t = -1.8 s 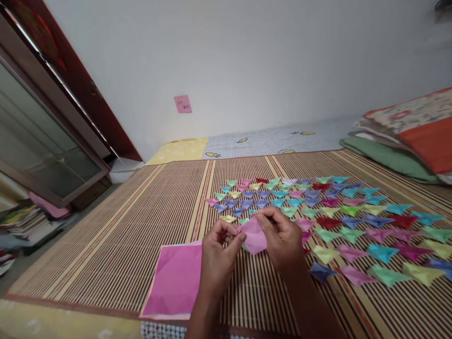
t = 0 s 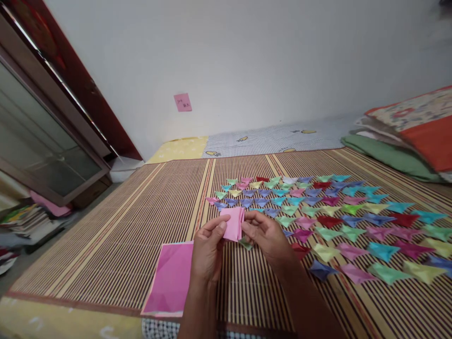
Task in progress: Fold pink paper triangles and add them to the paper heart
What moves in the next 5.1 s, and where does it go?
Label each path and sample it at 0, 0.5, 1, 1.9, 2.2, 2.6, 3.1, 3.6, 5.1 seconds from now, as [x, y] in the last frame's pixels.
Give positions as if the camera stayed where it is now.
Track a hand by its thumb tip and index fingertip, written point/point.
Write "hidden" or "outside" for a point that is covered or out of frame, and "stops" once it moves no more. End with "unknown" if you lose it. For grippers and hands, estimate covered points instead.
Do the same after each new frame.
light pink folded origami paper: [232, 224] [230, 224] [233, 224] [232, 231] [231, 233] [231, 235] [232, 236] [232, 235] [238, 244]
left hand: [229, 222]/[228, 216] [231, 223]/[227, 215] [239, 228]/[235, 220] [228, 227]/[231, 220] [227, 223]/[231, 222] [223, 222]/[234, 226] [232, 227]/[232, 233] [236, 228]/[232, 232] [237, 228]/[236, 241]
right hand: [240, 222]/[238, 220] [236, 229]/[238, 222] [243, 220]/[245, 224] [246, 232]/[239, 224] [243, 235]/[238, 232] [244, 230]/[244, 238] [243, 227]/[246, 235] [242, 227]/[248, 237] [241, 227]/[242, 231]

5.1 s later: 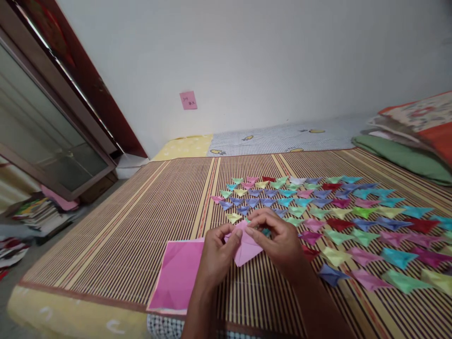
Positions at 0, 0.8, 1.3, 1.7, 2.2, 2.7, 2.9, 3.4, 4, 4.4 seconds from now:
light pink folded origami paper: [245, 244] [246, 245] [242, 239] [243, 240] [243, 241] [243, 242] [240, 240] [237, 238] [228, 232] [239, 237]
left hand: [244, 228]/[242, 241] [248, 231]/[246, 245] [247, 232]/[241, 237] [247, 229]/[236, 237] [249, 229]/[235, 230] [247, 232]/[239, 242] [244, 230]/[238, 239] [240, 229]/[234, 236] [230, 225]/[225, 229] [242, 228]/[236, 237]
right hand: [249, 227]/[249, 231] [247, 229]/[250, 235] [247, 226]/[250, 236] [247, 225]/[254, 236] [248, 225]/[254, 233] [247, 226]/[254, 232] [243, 229]/[247, 226] [239, 234]/[246, 242] [250, 229]/[254, 236] [238, 233]/[242, 240]

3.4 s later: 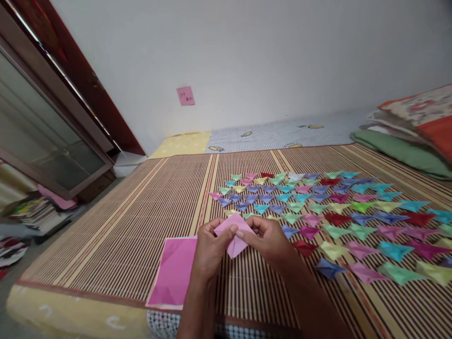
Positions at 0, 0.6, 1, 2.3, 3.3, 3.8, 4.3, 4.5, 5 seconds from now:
light pink folded origami paper: [235, 234] [226, 229] [237, 234] [248, 235] [248, 242] [245, 253] [237, 224] [226, 208] [238, 222]
left hand: [238, 226]/[232, 232] [228, 221]/[223, 226] [240, 224]/[234, 233] [244, 228]/[239, 242] [249, 235]/[244, 246] [247, 236]/[240, 231] [221, 216]/[218, 220] [217, 214]/[210, 217] [241, 226]/[237, 220]
right hand: [236, 230]/[244, 238] [248, 225]/[252, 232] [236, 229]/[240, 236] [247, 218]/[250, 228] [244, 226]/[247, 235] [241, 239]/[242, 247] [257, 210]/[256, 199] [239, 224]/[238, 211] [247, 222]/[249, 232]

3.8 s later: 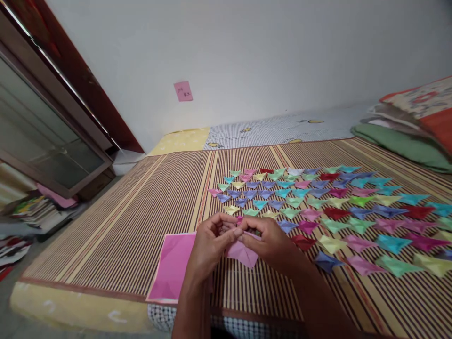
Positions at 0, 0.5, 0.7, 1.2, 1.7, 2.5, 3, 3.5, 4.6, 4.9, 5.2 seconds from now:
light pink folded origami paper: [244, 248] [235, 220] [224, 204] [236, 218] [234, 223] [234, 215] [233, 216] stops
left hand: [245, 231]/[238, 227] [219, 211]/[216, 216] [216, 210]/[208, 213] [240, 222]/[236, 216] [234, 221]/[234, 218] [230, 215]/[234, 220] [229, 216]/[228, 218] [231, 214]/[228, 220] [229, 215]/[226, 222] [230, 215]/[225, 222] [235, 216]/[228, 211]
right hand: [239, 234]/[241, 242] [255, 205]/[254, 195] [237, 219]/[236, 207] [245, 218]/[247, 227] [246, 219]/[239, 223] [241, 214]/[242, 220] [240, 216]/[246, 227] stops

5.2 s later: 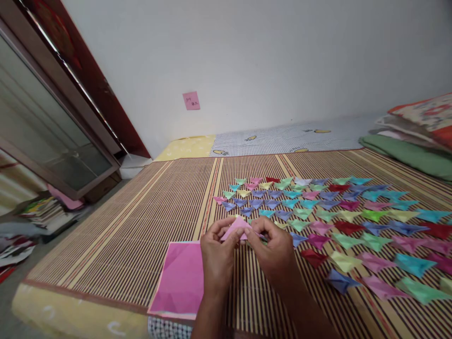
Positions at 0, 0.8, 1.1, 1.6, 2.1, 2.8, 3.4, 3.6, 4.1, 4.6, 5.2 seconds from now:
light pink folded origami paper: [239, 228] [238, 228] [244, 236] [251, 236] [257, 233] [253, 233] [255, 230] [256, 230] [251, 230] [255, 230] [251, 232]
left hand: [242, 226]/[235, 220] [235, 224]/[234, 234] [248, 231]/[245, 242] [262, 239]/[257, 246] [253, 233]/[253, 243] [267, 240]/[258, 239] [256, 231]/[249, 226] [249, 232]/[247, 228] [254, 234]/[250, 224] [254, 233]/[248, 227] [263, 237]/[255, 233]
right hand: [249, 227]/[256, 240] [249, 226]/[251, 236] [246, 229]/[244, 232] [256, 220]/[256, 231] [259, 219]/[261, 229] [258, 218]/[259, 229] [258, 217]/[259, 227] [261, 216]/[261, 225] [259, 220]/[259, 230] [263, 218]/[261, 225] [255, 219]/[256, 228]

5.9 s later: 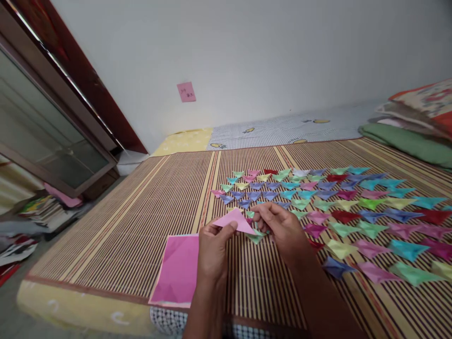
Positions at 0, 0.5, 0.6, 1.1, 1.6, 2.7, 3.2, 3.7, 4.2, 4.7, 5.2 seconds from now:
light pink folded origami paper: [235, 221] [231, 221] [230, 221] [228, 219] [232, 218] [231, 219] [227, 218] [233, 219] [238, 220] [251, 222] [255, 222]
left hand: [241, 222]/[235, 223] [235, 222]/[231, 224] [236, 223]/[233, 223] [232, 219]/[232, 226] [236, 221]/[239, 218] [236, 224]/[237, 223] [235, 222]/[235, 226] [239, 221]/[245, 230] [238, 223]/[241, 211] [245, 228]/[252, 207] [247, 230]/[253, 209]
right hand: [257, 206]/[252, 213] [247, 218]/[239, 219] [246, 219]/[234, 219] [242, 221]/[233, 222] [241, 224]/[237, 220] [241, 226]/[232, 224] [237, 225]/[231, 230] [244, 223]/[237, 228] [248, 222]/[240, 223] [252, 218]/[247, 218] [254, 222]/[250, 215]

